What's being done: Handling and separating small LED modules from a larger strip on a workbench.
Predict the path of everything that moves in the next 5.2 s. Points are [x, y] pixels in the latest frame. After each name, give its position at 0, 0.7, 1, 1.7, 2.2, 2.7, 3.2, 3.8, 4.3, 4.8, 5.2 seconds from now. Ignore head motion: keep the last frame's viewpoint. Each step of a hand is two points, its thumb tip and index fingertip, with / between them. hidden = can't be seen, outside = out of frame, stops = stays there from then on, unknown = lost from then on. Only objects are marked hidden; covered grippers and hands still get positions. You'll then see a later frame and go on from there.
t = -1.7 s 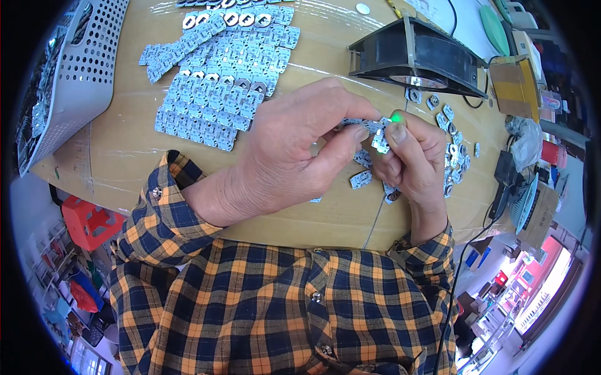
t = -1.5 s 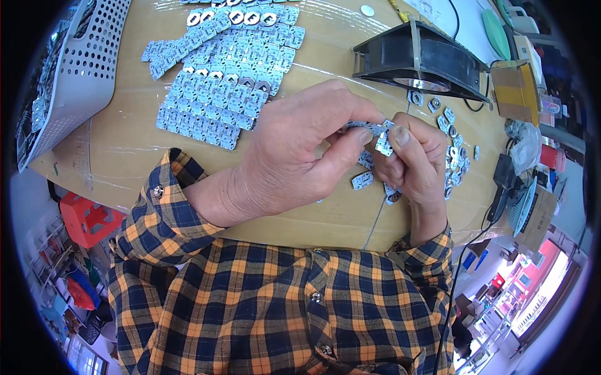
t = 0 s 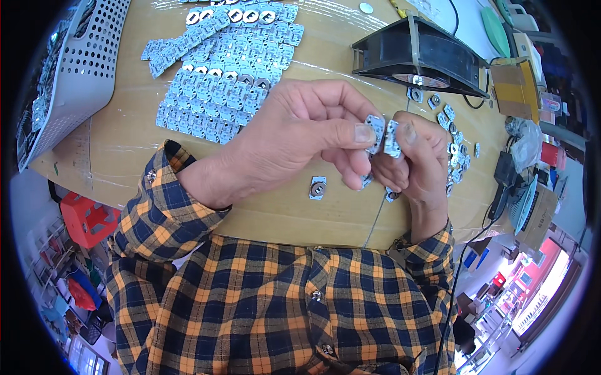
coin cell battery: hidden hidden hidden hidden [394, 128] hidden hidden hidden [410, 98] [394, 125] [379, 148]
left hand: [369, 130]/[374, 125] [360, 133]/[370, 124] [360, 134]/[371, 123] [367, 136]/[373, 129] [365, 129]/[369, 123] [366, 134]/[368, 127] [372, 134]/[373, 129] [368, 154]/[368, 142] [359, 169]/[358, 160] [233, 87]/[249, 61] [234, 122]/[247, 91]
right hand: [401, 121]/[395, 155] [395, 128]/[389, 155] [395, 128]/[386, 153] [392, 131]/[385, 153] [403, 116]/[388, 151] [395, 121]/[379, 149] [397, 116]/[384, 152] [401, 114]/[390, 145] [423, 97]/[409, 126] [293, 218]/[303, 216] [365, 148]/[372, 146]

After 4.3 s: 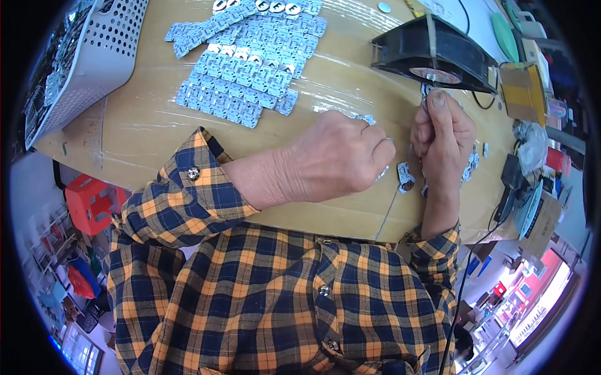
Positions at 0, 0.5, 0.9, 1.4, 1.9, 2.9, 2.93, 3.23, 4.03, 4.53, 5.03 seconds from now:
strip of LED modules: hidden hidden hidden hidden hidden [322, 192] [324, 190] [332, 183] [335, 165] [343, 143] [367, 145]
small LED module: hidden hidden hidden hidden hidden [353, 187] [356, 186] [362, 183] [357, 175] [380, 158] [383, 155]
small LED module: hidden hidden hidden hidden hidden [337, 191] [339, 190] [346, 182] [349, 171] [363, 149] hidden
small LED module: hidden hidden hidden hidden hidden [320, 192] [321, 191] [329, 182] [336, 164] hidden hidden
coin cell battery: [424, 94] [409, 118] [395, 138] [376, 165] [392, 174] [368, 186] [371, 186] [373, 189] hidden hidden hidden
left hand: [374, 160]/[375, 150] [261, 70]/[280, 46] [258, 105]/[275, 74] [270, 117]/[286, 97] [252, 107]/[200, 93] [324, 213]/[344, 180] [327, 214]/[348, 181] [322, 188]/[355, 167] [325, 170]/[356, 163] [364, 157]/[359, 155] [350, 145]/[369, 135]
right hand: [436, 93]/[423, 121] [308, 204]/[320, 200] [381, 140]/[387, 138] [378, 172]/[363, 155] [396, 175]/[377, 181] [376, 186]/[358, 196] [376, 187]/[360, 197] [383, 189]/[369, 203] [370, 173]/[370, 181] [401, 148]/[376, 172] [403, 150]/[381, 162]

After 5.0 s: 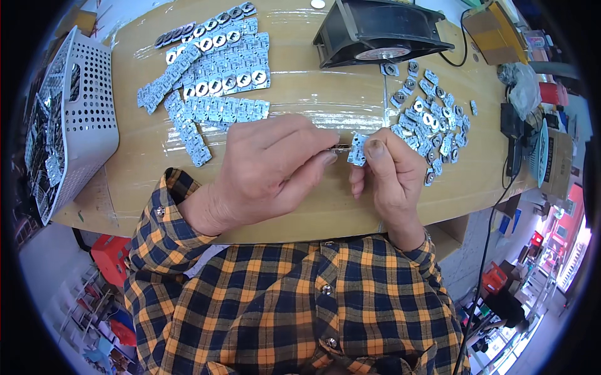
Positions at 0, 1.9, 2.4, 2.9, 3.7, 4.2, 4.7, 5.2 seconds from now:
strip of LED modules: [333, 148] [317, 154] [320, 162] [315, 153] [317, 145] hidden hidden [339, 141]
small LED module: hidden [344, 152] [352, 163] [354, 149] [352, 150] [349, 151] [350, 135] [364, 132]
left hand: [318, 152]/[331, 139] [327, 157]/[330, 149] [334, 167]/[334, 162] [319, 155]/[333, 143] [319, 150]/[329, 133] [317, 158]/[329, 150] [320, 143]/[331, 133] [347, 150]/[345, 130]
right hand: [374, 140]/[357, 158] [386, 142]/[385, 163] [354, 157]/[357, 175] [366, 134]/[360, 163] [362, 135]/[357, 163] [359, 138]/[348, 160] [363, 122]/[354, 149] [374, 117]/[370, 145]

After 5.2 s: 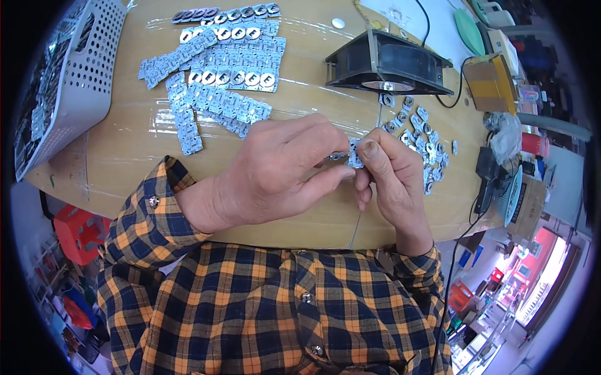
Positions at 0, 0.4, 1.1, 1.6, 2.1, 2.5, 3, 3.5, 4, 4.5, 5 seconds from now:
strip of LED modules: [334, 157] [338, 147] [336, 148] [334, 142] [337, 140] [339, 141] [342, 143] [323, 147] [330, 148] [334, 137] [332, 132]
small LED module: [357, 153] [364, 143] [357, 140] [360, 141] [357, 142] [357, 142] hidden hidden hidden hidden hidden
small LED module: hidden hidden hidden hidden hidden hidden hidden [350, 150] [360, 151] [359, 141] [359, 142]
left hand: [339, 166]/[343, 148] [347, 158]/[350, 140] [332, 154]/[341, 138] [321, 147]/[340, 131] [324, 143]/[341, 129] [321, 145]/[340, 131] [332, 145]/[350, 133] [343, 151]/[349, 139] [346, 148]/[345, 142] [329, 143]/[341, 127] [326, 138]/[339, 126]

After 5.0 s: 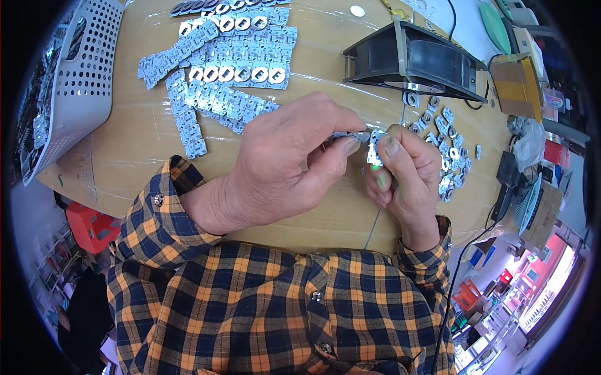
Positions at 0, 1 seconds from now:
strip of LED modules: [347, 137] [347, 154]
left hand: [341, 143]/[356, 131] [357, 158]/[364, 148]
right hand: [387, 138]/[375, 164] [373, 152]/[370, 164]

